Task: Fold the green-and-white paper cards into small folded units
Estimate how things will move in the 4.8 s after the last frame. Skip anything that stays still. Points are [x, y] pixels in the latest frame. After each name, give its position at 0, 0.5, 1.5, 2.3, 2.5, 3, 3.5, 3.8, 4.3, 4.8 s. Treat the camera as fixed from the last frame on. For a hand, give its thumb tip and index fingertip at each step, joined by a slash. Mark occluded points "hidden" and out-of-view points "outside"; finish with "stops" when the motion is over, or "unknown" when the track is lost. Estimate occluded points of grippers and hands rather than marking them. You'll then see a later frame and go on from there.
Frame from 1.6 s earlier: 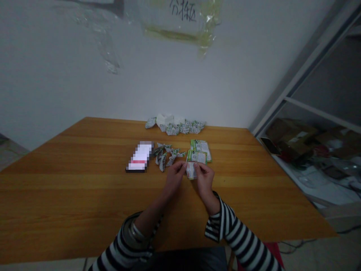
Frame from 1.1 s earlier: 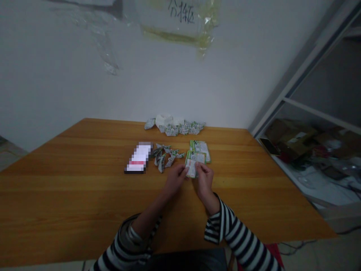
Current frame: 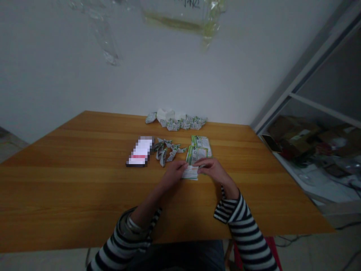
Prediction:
left hand: [189, 166]/[187, 173] [190, 165]/[186, 174] [191, 166]/[192, 169] [189, 166]/[189, 171] [191, 166]/[191, 171] [189, 166]/[191, 167] [189, 164]/[190, 169] [187, 164]/[189, 168] [190, 165]/[190, 170] [184, 161]/[185, 166]
right hand: [196, 171]/[193, 166] [195, 167]/[196, 168] [194, 164]/[195, 166] [195, 164]/[198, 174] [195, 164]/[200, 173] [195, 165]/[197, 172] [195, 165]/[200, 172] [194, 164]/[198, 172] [192, 164]/[196, 172] [189, 162]/[190, 171]

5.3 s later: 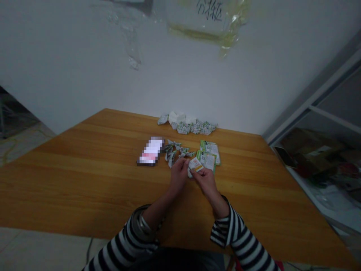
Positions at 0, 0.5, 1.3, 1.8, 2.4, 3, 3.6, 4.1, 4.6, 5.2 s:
green-and-white paper card: [195, 166] [196, 168] [197, 168] [198, 166] [199, 164] [198, 162] [198, 163] [197, 171] [201, 172] [196, 174]
left hand: [189, 160]/[190, 165] [193, 160]/[196, 163] [198, 167]/[201, 164] [198, 169]/[200, 162] [198, 166]/[197, 157] [196, 163]/[192, 156] [196, 164]/[192, 159] [198, 167]/[196, 174] [198, 166]/[198, 170] [198, 171]/[196, 176]
right hand: [190, 170]/[191, 175] [205, 169]/[198, 164] [200, 166]/[198, 170] [199, 165]/[198, 167] [201, 164]/[202, 168] [198, 163]/[196, 167] [204, 162]/[199, 177] [200, 168]/[199, 176] [203, 169]/[203, 168] [200, 170]/[198, 168]

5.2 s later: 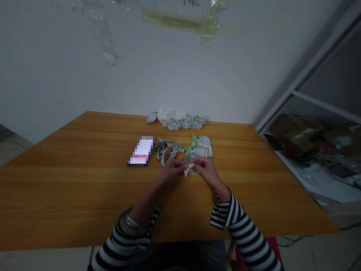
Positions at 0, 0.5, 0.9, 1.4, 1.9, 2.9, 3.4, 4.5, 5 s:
green-and-white paper card: [189, 169] [191, 163] [188, 163] [188, 160] [189, 162] [187, 160] [188, 162] stops
left hand: [190, 166]/[189, 171] [190, 162]/[190, 156] [186, 159]/[188, 157] [185, 157]/[190, 158] [188, 160]/[194, 156] [184, 161]/[189, 159] [187, 163]/[188, 158] [191, 165]/[190, 154] [189, 161]/[190, 155]
right hand: [193, 165]/[191, 163] [194, 158]/[195, 162] [188, 163]/[187, 155] [188, 162]/[187, 153] [189, 162]/[188, 154] [184, 164]/[180, 162] [189, 163]/[187, 157] [195, 167]/[193, 153] [193, 164]/[190, 156]

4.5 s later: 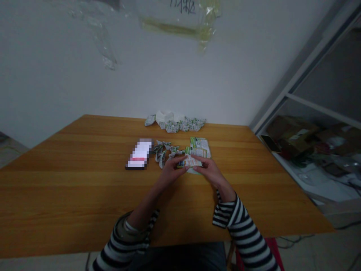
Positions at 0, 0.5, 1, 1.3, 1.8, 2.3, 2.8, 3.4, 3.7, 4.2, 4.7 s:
green-and-white paper card: [190, 162] [188, 163] [188, 165] [188, 163] [187, 161] [186, 160] [188, 160] [188, 164] [190, 165] [192, 168] [194, 175]
left hand: [190, 167]/[188, 156] [188, 163]/[188, 157] [188, 165]/[188, 159] [183, 159]/[186, 157] [183, 158]/[182, 154] [186, 163]/[185, 158] [182, 159]/[185, 152] [182, 163]/[186, 162] [187, 167]/[189, 164] [191, 167]/[191, 175] [195, 177]/[201, 170]
right hand: [193, 169]/[191, 156] [191, 167]/[188, 158] [193, 162]/[191, 160] [194, 160]/[193, 159] [196, 160]/[193, 156] [193, 162]/[190, 158] [195, 163]/[193, 156] [191, 165]/[190, 163] [193, 164]/[192, 164] [196, 161]/[193, 164] [195, 165]/[193, 165]

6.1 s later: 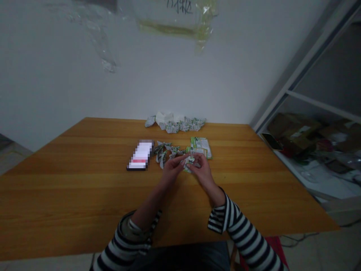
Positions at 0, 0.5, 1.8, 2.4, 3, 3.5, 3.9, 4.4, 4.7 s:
green-and-white paper card: [190, 161] [188, 162] [188, 163] [189, 161] [193, 164] [189, 164] [192, 167] [190, 166] [187, 168]
left hand: [187, 163]/[189, 155] [188, 162]/[189, 152] [185, 159]/[190, 162] [188, 165]/[188, 157] [188, 169]/[190, 161] [185, 166]/[186, 161] [187, 167]/[190, 162] [188, 164]/[192, 159] [188, 164]/[187, 164]
right hand: [187, 165]/[191, 158] [186, 168]/[190, 157] [196, 165]/[191, 167] [192, 162]/[195, 156] [189, 163]/[189, 164] [187, 164]/[187, 170] [191, 161]/[190, 168] [189, 165]/[187, 164] [187, 166]/[188, 163]

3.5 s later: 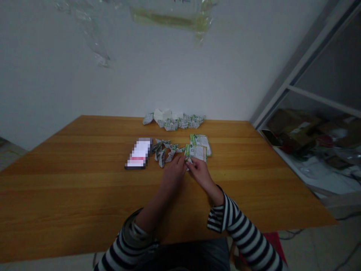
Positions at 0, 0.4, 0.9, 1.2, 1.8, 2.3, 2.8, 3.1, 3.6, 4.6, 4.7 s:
right hand: [186, 162]/[187, 167] [190, 159]/[189, 166] [189, 162]/[186, 162] [186, 164]/[188, 160] [191, 160]/[189, 161] [195, 167]/[192, 156] [193, 165]/[193, 161] [193, 159]/[193, 160] [192, 158]/[193, 158] [189, 160]/[192, 154] [187, 161]/[190, 154]

